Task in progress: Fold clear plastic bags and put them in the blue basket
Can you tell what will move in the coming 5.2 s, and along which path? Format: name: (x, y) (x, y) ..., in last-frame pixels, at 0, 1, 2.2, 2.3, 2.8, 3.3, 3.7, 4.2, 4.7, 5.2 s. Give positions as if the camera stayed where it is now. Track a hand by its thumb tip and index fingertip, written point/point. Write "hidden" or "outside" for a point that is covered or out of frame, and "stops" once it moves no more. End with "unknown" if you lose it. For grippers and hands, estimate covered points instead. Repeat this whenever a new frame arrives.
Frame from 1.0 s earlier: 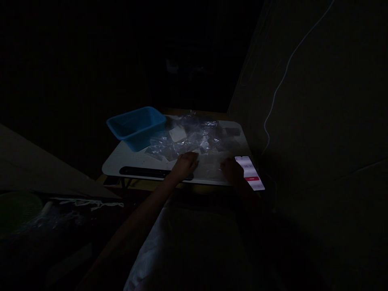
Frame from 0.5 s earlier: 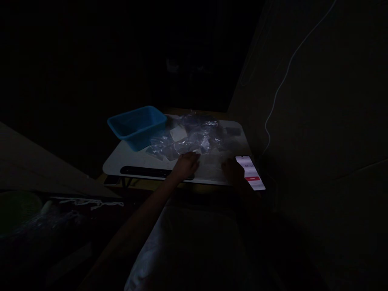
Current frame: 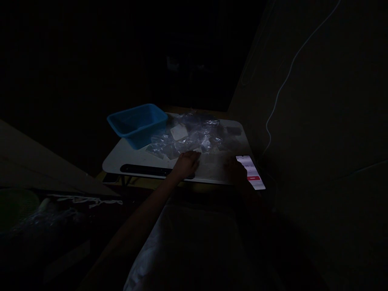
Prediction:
left hand: (198, 162)/(201, 154) (198, 163)/(200, 158) (211, 166)/(214, 158) (211, 166)/(212, 158) (205, 166)/(201, 154) (203, 165)/(199, 154) (202, 165)/(199, 154) (202, 164)/(198, 153) (202, 167)/(197, 156) unknown
right hand: (227, 164)/(227, 161) (225, 164)/(225, 162) (213, 165)/(217, 156) (213, 165)/(217, 156) (213, 165)/(217, 156) (215, 166)/(219, 156) (217, 166)/(219, 156) (209, 183)/(207, 175) (210, 184)/(207, 179) (207, 179)/(204, 172)

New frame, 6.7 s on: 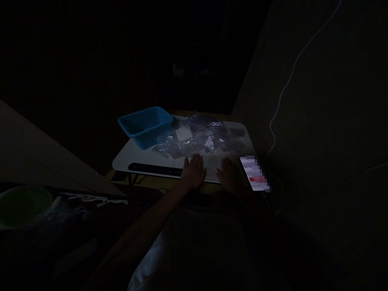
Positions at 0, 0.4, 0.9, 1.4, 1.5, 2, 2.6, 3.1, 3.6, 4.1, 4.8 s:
right hand: (217, 170)/(221, 160) (209, 168)/(209, 159) (215, 171)/(220, 160) (208, 173)/(210, 162) (208, 174)/(209, 163) (212, 184)/(216, 163) (217, 179)/(216, 163) (221, 182)/(216, 163) (207, 187)/(209, 163) (223, 184)/(223, 164) (220, 184)/(221, 163)

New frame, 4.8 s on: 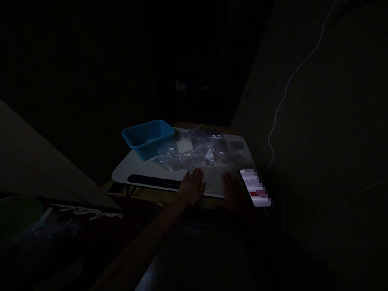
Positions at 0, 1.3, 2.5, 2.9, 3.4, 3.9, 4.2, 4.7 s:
right hand: (221, 198)/(222, 176) (205, 200)/(210, 174) (202, 200)/(207, 174) (214, 198)/(220, 174) (210, 199)/(217, 172) (213, 197)/(218, 174) (208, 198)/(210, 180) (210, 196)/(208, 194)

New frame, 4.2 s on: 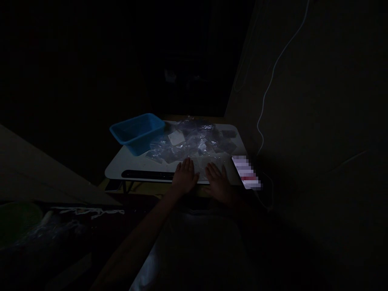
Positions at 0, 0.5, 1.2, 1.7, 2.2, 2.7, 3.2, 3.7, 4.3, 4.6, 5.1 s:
clear plastic bag: (205, 169) (206, 169) (204, 170) (202, 170) (201, 163) (204, 160) (204, 164) (205, 162) (204, 167) stops
right hand: (203, 186)/(204, 170) (204, 185)/(202, 183) (208, 183)/(205, 184) (208, 170)/(205, 171) unknown

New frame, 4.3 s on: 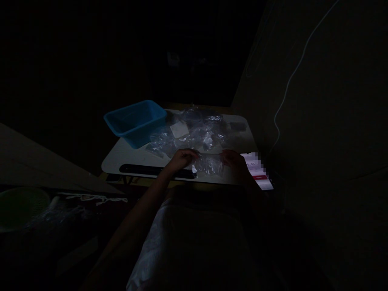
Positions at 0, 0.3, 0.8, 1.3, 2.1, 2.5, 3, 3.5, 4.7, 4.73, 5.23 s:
left hand: (193, 158)/(198, 159) (192, 158)/(198, 153) (194, 156)/(198, 148) (210, 167)/(211, 156) (204, 161)/(198, 150) (214, 169)/(214, 156) (205, 165)/(199, 154) (200, 164)/(192, 151) (195, 165)/(196, 157) stops
right hand: (226, 155)/(222, 152) (223, 157)/(221, 153) (218, 164)/(212, 155) (212, 166)/(212, 155) (213, 166)/(212, 155) (213, 165)/(213, 155) (213, 166)/(213, 155) (213, 165)/(214, 155) (212, 166)/(214, 155) (213, 166)/(214, 155) (218, 167)/(219, 153)

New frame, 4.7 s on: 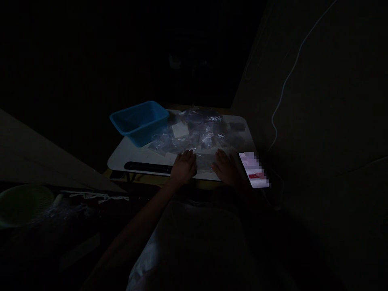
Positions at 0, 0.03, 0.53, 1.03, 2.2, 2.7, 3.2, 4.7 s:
clear plastic bag: (206, 162) (205, 162) (207, 163) (207, 163) (207, 161) (208, 161) (210, 152) (208, 156)
left hand: (195, 164)/(196, 156) (195, 164)/(196, 156) (194, 162)/(196, 153) (212, 165)/(216, 155) (199, 163)/(196, 153) (199, 163)/(197, 153) (204, 150)/(205, 146) (201, 150)/(200, 152)
right hand: (212, 165)/(213, 154) (213, 164)/(214, 154) (217, 165)/(218, 153) (214, 165)/(217, 155) (217, 156)/(216, 152) (218, 156)/(216, 153) (217, 146)/(215, 139) (212, 152)/(218, 158)

